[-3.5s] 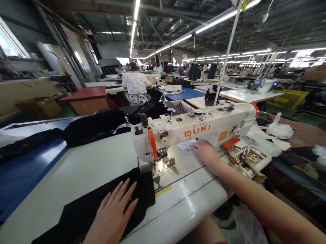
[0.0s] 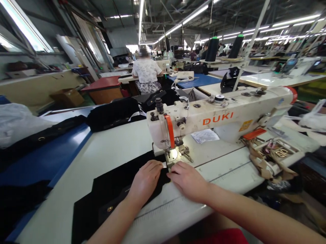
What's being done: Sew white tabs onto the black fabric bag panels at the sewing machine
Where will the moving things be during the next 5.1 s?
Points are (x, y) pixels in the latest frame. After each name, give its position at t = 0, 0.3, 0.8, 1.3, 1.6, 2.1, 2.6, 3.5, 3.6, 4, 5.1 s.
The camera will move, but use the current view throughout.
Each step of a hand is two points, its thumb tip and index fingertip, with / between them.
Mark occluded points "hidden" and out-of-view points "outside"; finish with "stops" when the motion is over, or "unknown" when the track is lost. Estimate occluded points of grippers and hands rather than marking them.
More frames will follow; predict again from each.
black fabric bag panel: (120, 191) (120, 190) (121, 191) (121, 192) (121, 192) (128, 182) (127, 180) (127, 174) (128, 173) (114, 194) (107, 127)
white fabric tab: (162, 165) (162, 166) (162, 166) (162, 166) (156, 168) (158, 161) (157, 161) (155, 157) (155, 156) (152, 172) (129, 126)
left hand: (160, 168)/(165, 168) (161, 168)/(165, 168) (160, 170)/(166, 168) (160, 171)/(165, 168) (165, 179)/(167, 168) (169, 170)/(170, 160) (169, 169)/(170, 159) (167, 162)/(169, 154) (167, 161)/(168, 154) (146, 196)/(144, 171) outside
right hand: (171, 179)/(167, 178) (172, 179)/(167, 177) (171, 179)/(168, 178) (170, 170)/(168, 169) (171, 170)/(170, 170) (174, 162)/(174, 163) (173, 161)/(172, 161) (174, 161)/(173, 162) (174, 161)/(174, 161) (176, 167)/(171, 168) (175, 179)/(171, 175)

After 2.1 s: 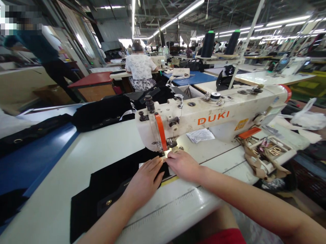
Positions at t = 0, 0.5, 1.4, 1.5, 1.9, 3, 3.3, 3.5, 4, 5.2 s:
black fabric bag panel: (118, 186) (117, 185) (117, 178) (118, 177) (102, 202) (96, 127) stops
white fabric tab: (152, 162) (151, 162) (149, 157) (149, 156) (145, 174) (120, 125) stops
left hand: (163, 173)/(164, 162) (163, 171)/(164, 160) (161, 163)/(163, 155) (161, 163)/(162, 155) (137, 202)/(134, 175) outside unknown
right hand: (168, 164)/(168, 164) (167, 163)/(166, 163) (168, 163)/(167, 163) (168, 162)/(168, 163) (170, 170)/(165, 170) (169, 182)/(164, 178) (169, 184)/(165, 178) (168, 183)/(165, 179) (169, 182)/(164, 179) (205, 137)/(202, 137)

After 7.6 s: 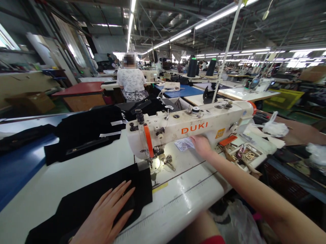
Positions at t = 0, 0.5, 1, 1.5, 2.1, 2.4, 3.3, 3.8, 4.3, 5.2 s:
black fabric bag panel: (95, 205) (89, 216) (88, 218) (90, 218) (92, 218) (92, 217) (93, 215) (93, 214) (103, 199) (102, 197)
white fabric tab: hidden (158, 190) (148, 195) (145, 185) (146, 183) (147, 181) (147, 181) (137, 185) (142, 172) (141, 172)
left hand: (132, 213)/(136, 188) (146, 209)/(149, 188) (139, 206)/(145, 199) (137, 188)/(144, 188) (140, 187)/(147, 185) (142, 187)/(149, 184) (140, 188)/(148, 184) (147, 196)/(150, 181) (150, 181)/(153, 170) (150, 180)/(152, 168)
right hand: (190, 139)/(190, 140) (166, 181)/(166, 183) (150, 194)/(150, 197) (151, 203)/(148, 201) (152, 204)/(150, 202) (153, 202)/(152, 201) (154, 188)/(153, 187) (154, 185)/(154, 185) (156, 173)/(157, 174) (156, 173)/(155, 173)

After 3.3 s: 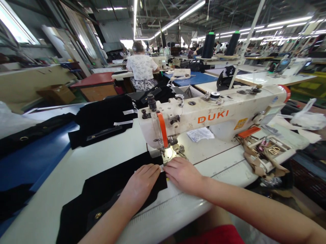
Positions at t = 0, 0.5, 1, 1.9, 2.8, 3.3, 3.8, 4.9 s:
black fabric bag panel: (112, 195) (112, 194) (120, 182) (119, 180) (101, 202) (46, 159) (96, 125) (96, 125)
white fabric tab: (159, 168) (150, 171) (154, 159) (153, 159) (148, 171) (131, 143) (118, 122) (118, 122)
left hand: (154, 175)/(161, 171) (160, 182)/(162, 169) (163, 169)/(165, 158) (162, 168)/(164, 157) (144, 187)/(141, 164) (59, 150)/(65, 143) (113, 154)/(110, 145) unknown
right hand: (166, 176)/(165, 175) (166, 173)/(167, 173) (168, 161)/(169, 162) (168, 161)/(167, 161) (170, 166)/(170, 168) (170, 170)/(169, 174) (172, 170)/(168, 174) (171, 177)/(168, 175)

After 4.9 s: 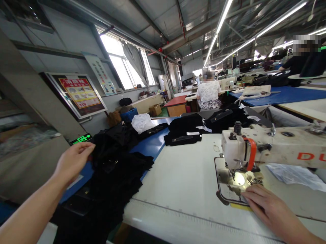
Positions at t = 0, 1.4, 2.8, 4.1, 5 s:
black fabric bag panel: (110, 178) (185, 176) (187, 181) stops
left hand: (96, 143)/(99, 146) (221, 193)/(225, 179) (230, 182)/(232, 183) (228, 182)/(234, 183) (228, 188)/(234, 183)
right hand: (246, 199)/(240, 196) (308, 177)/(304, 178) (235, 182)/(232, 183) (237, 203)/(232, 200) (237, 187)/(236, 187)

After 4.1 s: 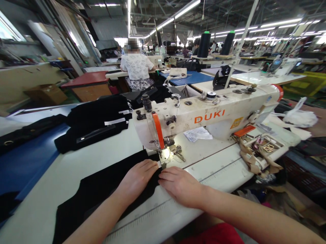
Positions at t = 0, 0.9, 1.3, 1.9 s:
black fabric bag panel: (107, 193) (109, 193) (115, 185) (115, 182)
white fabric tab: (158, 164) (158, 164) (160, 157) (161, 156)
left hand: (153, 170)/(160, 168) (154, 176)/(160, 167) (158, 170)/(163, 161) (158, 169)/(162, 159)
right hand: (163, 187)/(159, 185) (163, 169)/(163, 170) (165, 162)/(165, 164) (165, 162)/(165, 163)

